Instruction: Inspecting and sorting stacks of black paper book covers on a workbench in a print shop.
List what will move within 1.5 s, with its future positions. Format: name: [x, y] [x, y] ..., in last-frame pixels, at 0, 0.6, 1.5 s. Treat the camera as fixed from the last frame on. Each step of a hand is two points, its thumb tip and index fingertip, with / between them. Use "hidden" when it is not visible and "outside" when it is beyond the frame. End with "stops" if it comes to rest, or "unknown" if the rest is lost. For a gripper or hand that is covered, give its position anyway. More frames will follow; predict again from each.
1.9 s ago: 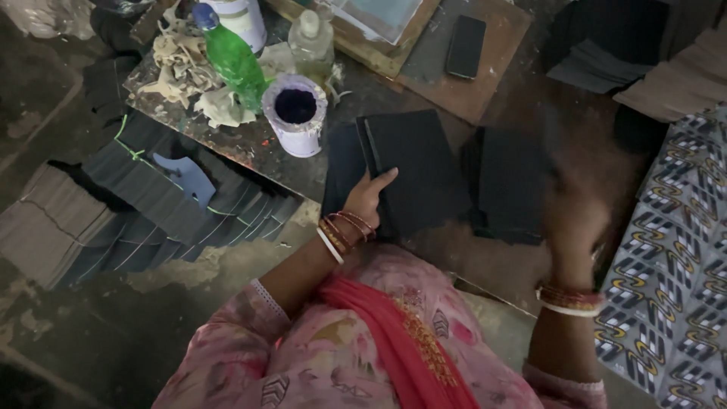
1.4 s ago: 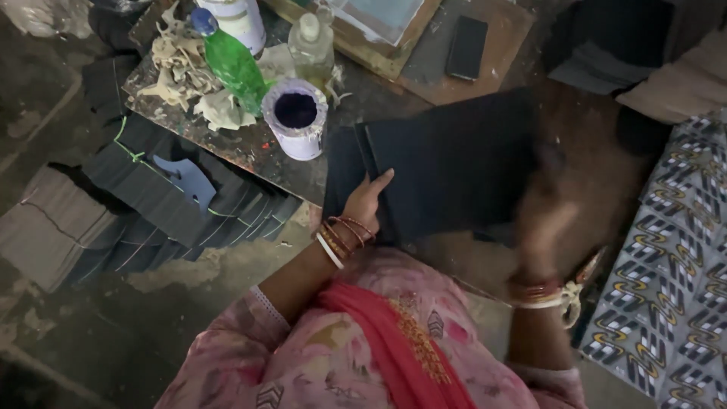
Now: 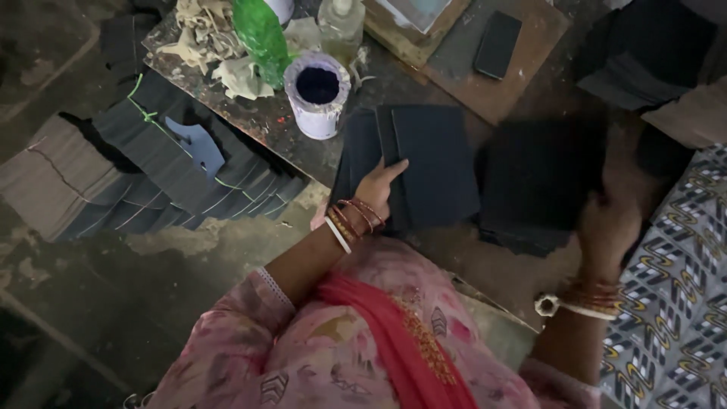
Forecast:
left hand: [403, 161]/[408, 146] [419, 166]/[423, 167] [419, 167]/[423, 169]
right hand: [598, 182]/[605, 167] [438, 191]/[444, 169] [435, 195]/[447, 169]

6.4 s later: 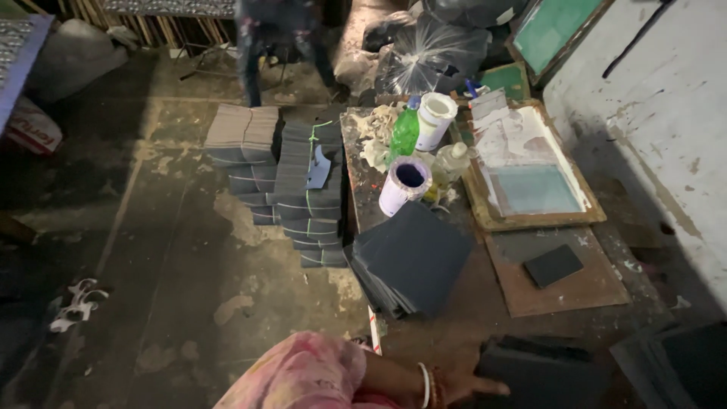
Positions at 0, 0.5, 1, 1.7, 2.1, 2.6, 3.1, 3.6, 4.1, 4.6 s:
stack of black paper covers: [541, 373] [529, 392] [521, 407] [504, 390] [500, 403] outside outside outside [719, 393] [696, 360]
left hand: [504, 385]/[485, 355] outside/[501, 357] outside/[493, 350] [466, 396]/[480, 330] [463, 396]/[507, 370] [449, 401]/[472, 355] [439, 403]/[456, 363] outside/[505, 368] [480, 305]/[511, 259] [358, 210]/[364, 194]

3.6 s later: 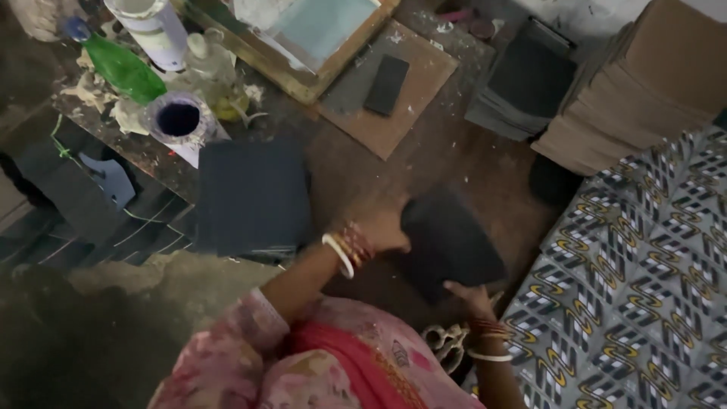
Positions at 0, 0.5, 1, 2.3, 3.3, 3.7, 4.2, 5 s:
stack of blue-black paper covers: [252, 198] [252, 198] [252, 198] [219, 197] [205, 179] [212, 176] [210, 175] [218, 172]
stack of black paper covers: [450, 243] [544, 88] [533, 72] [440, 82] stops
black paper cover sheet: hidden hidden hidden [293, 185] [301, 170] [301, 170] hidden hidden
black paper cover sheet: hidden hidden hidden hidden [245, 193] [339, 166] hidden hidden
left hand: [408, 245]/[406, 195] [331, 184]/[319, 119] [169, 183]/[158, 161] [222, 198]/[238, 184] [218, 185]/[234, 179] [209, 184]/[230, 183] [216, 186]/[231, 180] [218, 188]/[232, 178]
right hand: [446, 282]/[448, 280] [511, 129]/[499, 119] [531, 83]/[525, 93] [333, 213]/[340, 196] [254, 209]/[273, 202] [341, 190]/[354, 190] [334, 204]/[345, 198] [341, 195]/[365, 171]

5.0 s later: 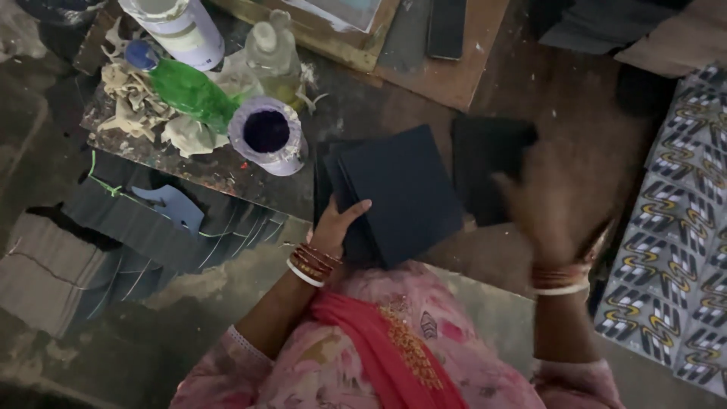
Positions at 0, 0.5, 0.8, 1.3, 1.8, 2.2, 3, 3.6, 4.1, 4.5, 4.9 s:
right hand: [496, 180]/[526, 148] [515, 171]/[520, 156] [455, 185]/[463, 167] [441, 191]/[464, 170] [435, 183]/[449, 168] [485, 178]/[507, 166] [451, 179]/[452, 165] [489, 179]/[493, 168] [446, 188]/[453, 167] [469, 183]/[482, 168] [538, 178]/[541, 166]

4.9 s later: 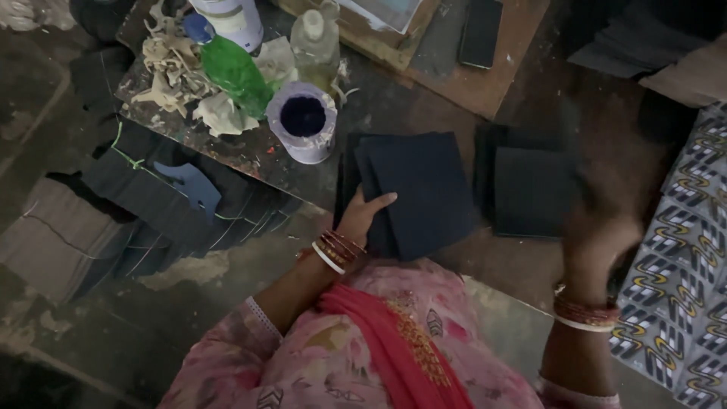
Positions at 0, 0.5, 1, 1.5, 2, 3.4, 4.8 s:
right hand: [567, 185]/[571, 174] [574, 187]/[577, 181] [521, 185]/[527, 172] [493, 192]/[498, 180] [458, 183]/[470, 168] [569, 186]/[584, 174] [537, 176]/[561, 157]

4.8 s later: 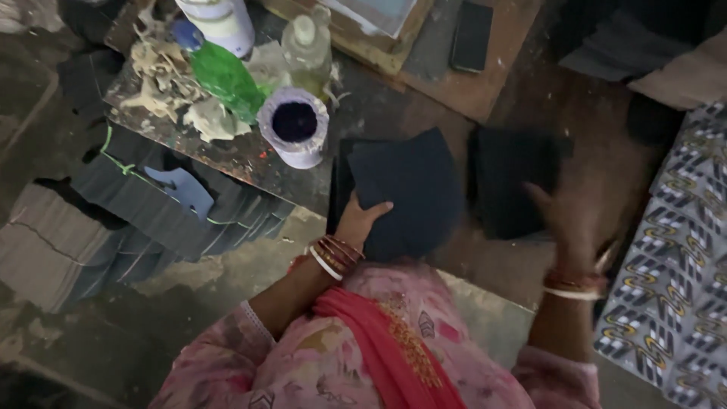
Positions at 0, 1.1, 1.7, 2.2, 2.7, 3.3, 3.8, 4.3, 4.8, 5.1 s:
stack of blue-black paper covers: [404, 193] [403, 197] [404, 194] [404, 193] [402, 197] [411, 196] [430, 180] [412, 193] [412, 197] [407, 199]
left hand: [390, 205]/[379, 183] [369, 190]/[382, 184] [373, 192]/[383, 183] [363, 193]/[376, 197] [365, 202]/[371, 190] [375, 196]/[386, 183] [416, 201]/[407, 177] [403, 206]/[405, 187] [395, 208]/[402, 191] [395, 208]/[403, 188]
right hand: [529, 180]/[553, 161] [564, 183]/[570, 178] [429, 201]/[453, 171] [439, 196]/[440, 178] [567, 222]/[589, 220] [496, 190]/[512, 178] [450, 210]/[460, 180] [454, 201]/[467, 183] [453, 194]/[473, 175] [565, 193]/[570, 176]

